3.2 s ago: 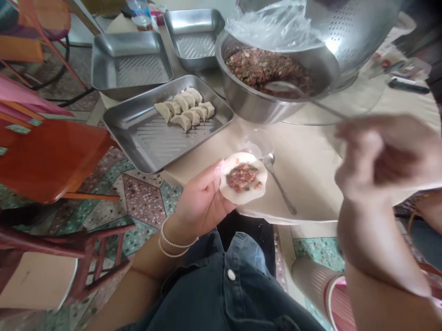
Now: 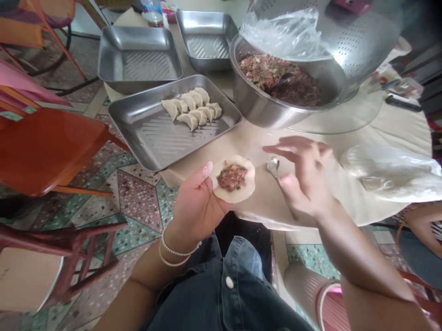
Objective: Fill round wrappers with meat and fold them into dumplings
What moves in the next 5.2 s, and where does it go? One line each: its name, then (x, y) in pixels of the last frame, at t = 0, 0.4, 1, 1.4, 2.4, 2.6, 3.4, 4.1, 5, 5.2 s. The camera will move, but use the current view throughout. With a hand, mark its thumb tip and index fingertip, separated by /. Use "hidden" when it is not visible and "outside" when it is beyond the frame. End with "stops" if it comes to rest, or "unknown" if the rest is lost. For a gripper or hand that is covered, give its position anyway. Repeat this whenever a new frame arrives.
round wrapper with meat filling (dumpling): (233, 178) (233, 179) (234, 183) (241, 187) (242, 187) (241, 184) (230, 178) (239, 183) (259, 199) (257, 208)
left hand: (212, 163)/(237, 157) (213, 163)/(240, 156) (214, 164)/(247, 164) (218, 165)/(255, 156) (218, 163)/(258, 159) (212, 161)/(252, 160) (207, 160)/(239, 154) (209, 159)/(254, 157) (236, 173)/(278, 178) (243, 181)/(291, 194)
right hand: (272, 182)/(265, 150) (277, 196)/(261, 158) (262, 163)/(258, 147) (254, 218)/(241, 168) (264, 268)/(258, 240) unknown

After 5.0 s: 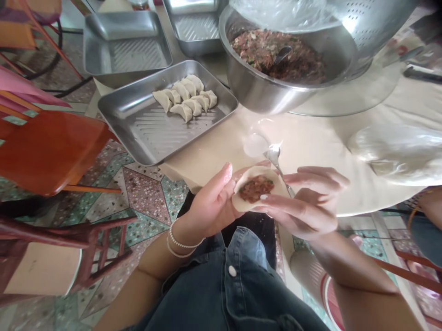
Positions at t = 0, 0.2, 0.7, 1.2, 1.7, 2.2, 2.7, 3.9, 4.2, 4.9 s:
round wrapper with meat filling (dumpling): (256, 188) (253, 198) (257, 174) (259, 180) (252, 176) (258, 143) (277, 127) (269, 162) (272, 127) (269, 141)
left hand: (230, 163)/(276, 165) (237, 170)/(289, 182) (233, 165)/(267, 154) (239, 170)/(275, 169) (234, 157)/(260, 149) (244, 159)/(239, 121) (257, 154)/(252, 111) (255, 165)/(261, 158) (234, 137)/(240, 129) (259, 135)/(263, 119)
right hand: (260, 202)/(263, 198) (261, 200)/(266, 192) (270, 179)/(273, 175) (262, 183)/(268, 175) (257, 177)/(256, 170) (247, 153)/(247, 134) (257, 146)/(258, 139) (248, 193)/(249, 141) (247, 213)/(247, 124) (245, 190)/(258, 122)

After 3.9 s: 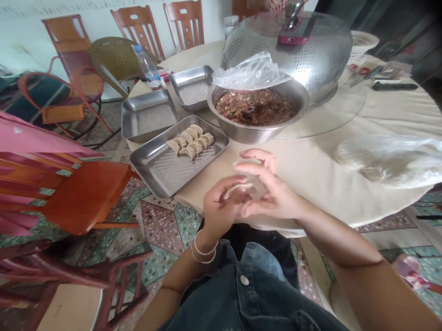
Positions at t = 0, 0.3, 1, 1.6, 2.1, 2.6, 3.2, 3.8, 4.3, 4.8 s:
round wrapper with meat filling (dumpling): (240, 190) (230, 175) (234, 181) (257, 185) (262, 193) (254, 187) (187, 164) (181, 158) stops
left hand: (242, 190)/(246, 184) (218, 176)/(223, 170) (235, 171)/(239, 160) (259, 184)/(267, 183) (276, 211)/(271, 175) (243, 192)/(248, 167) (196, 166)/(199, 163) (185, 157)/(183, 159) (202, 171)/(204, 168) (223, 198)/(230, 199)
right hand: (237, 212)/(231, 175) (236, 228)/(228, 165) (235, 210)/(233, 165) (253, 212)/(270, 172) (273, 191)/(269, 186) (265, 194)/(262, 182) (289, 192)/(285, 179) (282, 190)/(278, 182) (237, 214)/(236, 206) (241, 197)/(240, 199)

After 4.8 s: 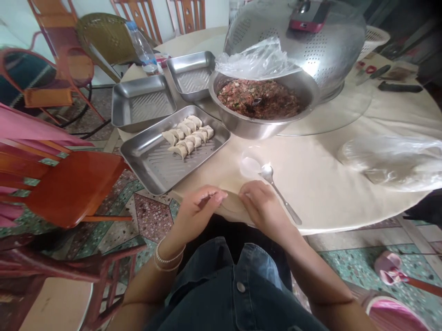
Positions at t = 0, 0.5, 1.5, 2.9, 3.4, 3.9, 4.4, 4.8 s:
round wrapper with meat filling (dumpling): (233, 200) (228, 195) (241, 186) (246, 168) (244, 176) (245, 176) (244, 181) (234, 185)
long metal filling spoon: (254, 102) (254, 102) (265, 79) (295, 138) (277, 197) (297, 195) (294, 98) (260, 99)
left hand: (222, 197)/(229, 198) (224, 185)/(232, 182) (225, 179)/(233, 167) (224, 154)/(247, 144) (224, 163)/(249, 153) (227, 164)/(252, 156) (224, 170)/(245, 161) (213, 176)/(232, 165)
right hand: (241, 195)/(240, 198) (239, 202)/(240, 199) (276, 56)/(275, 80) (336, 113)/(323, 126) (302, 231)/(292, 231) (338, 198)/(328, 200) (329, 97)/(310, 106) (261, 86)/(269, 95)

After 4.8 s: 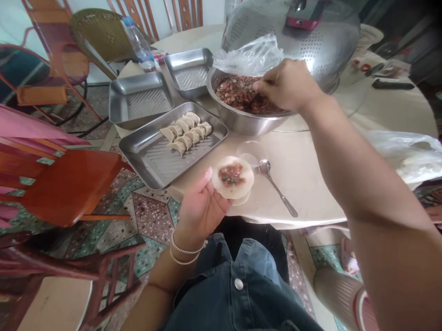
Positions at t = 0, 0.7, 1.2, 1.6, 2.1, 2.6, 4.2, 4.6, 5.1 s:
round wrapper with meat filling (dumpling): (233, 177) (226, 177) (236, 178) (229, 180) (242, 185) (232, 183) (242, 189) stops
left hand: (211, 170)/(231, 159) (207, 172)/(222, 160) (216, 170)/(236, 159) (210, 171)/(228, 161) (223, 171)/(252, 163) (212, 171)/(240, 166) (216, 170)/(249, 164) (224, 173)/(256, 169) (232, 169)/(258, 168)
right hand: (258, 81)/(267, 91) (265, 180)/(250, 152) (261, 213)/(253, 175) (245, 172)/(241, 155) (251, 208)/(236, 175) (253, 178)/(244, 152) unknown

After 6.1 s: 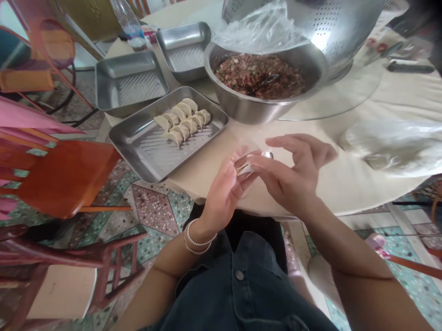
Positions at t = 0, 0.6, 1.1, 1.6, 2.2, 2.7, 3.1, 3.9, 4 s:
round wrapper with meat filling (dumpling): (244, 166) (247, 165) (251, 173) (246, 183) (260, 172) (256, 178) (254, 175) (247, 179) (246, 179)
left hand: (232, 165)/(248, 148) (263, 187)/(243, 146) (265, 188)/(261, 150) (267, 188)/(267, 163) (255, 173)/(260, 164) (259, 175)/(256, 168) (251, 166)/(260, 163) (248, 173)/(246, 161) (250, 174)/(252, 165)
right hand: (260, 165)/(255, 155) (251, 168)/(250, 163) (256, 173)/(251, 162) (248, 185)/(244, 177) (247, 213)/(255, 167) (241, 204)/(260, 159) (240, 218)/(267, 161) (253, 191)/(256, 168) (255, 185)/(253, 170)

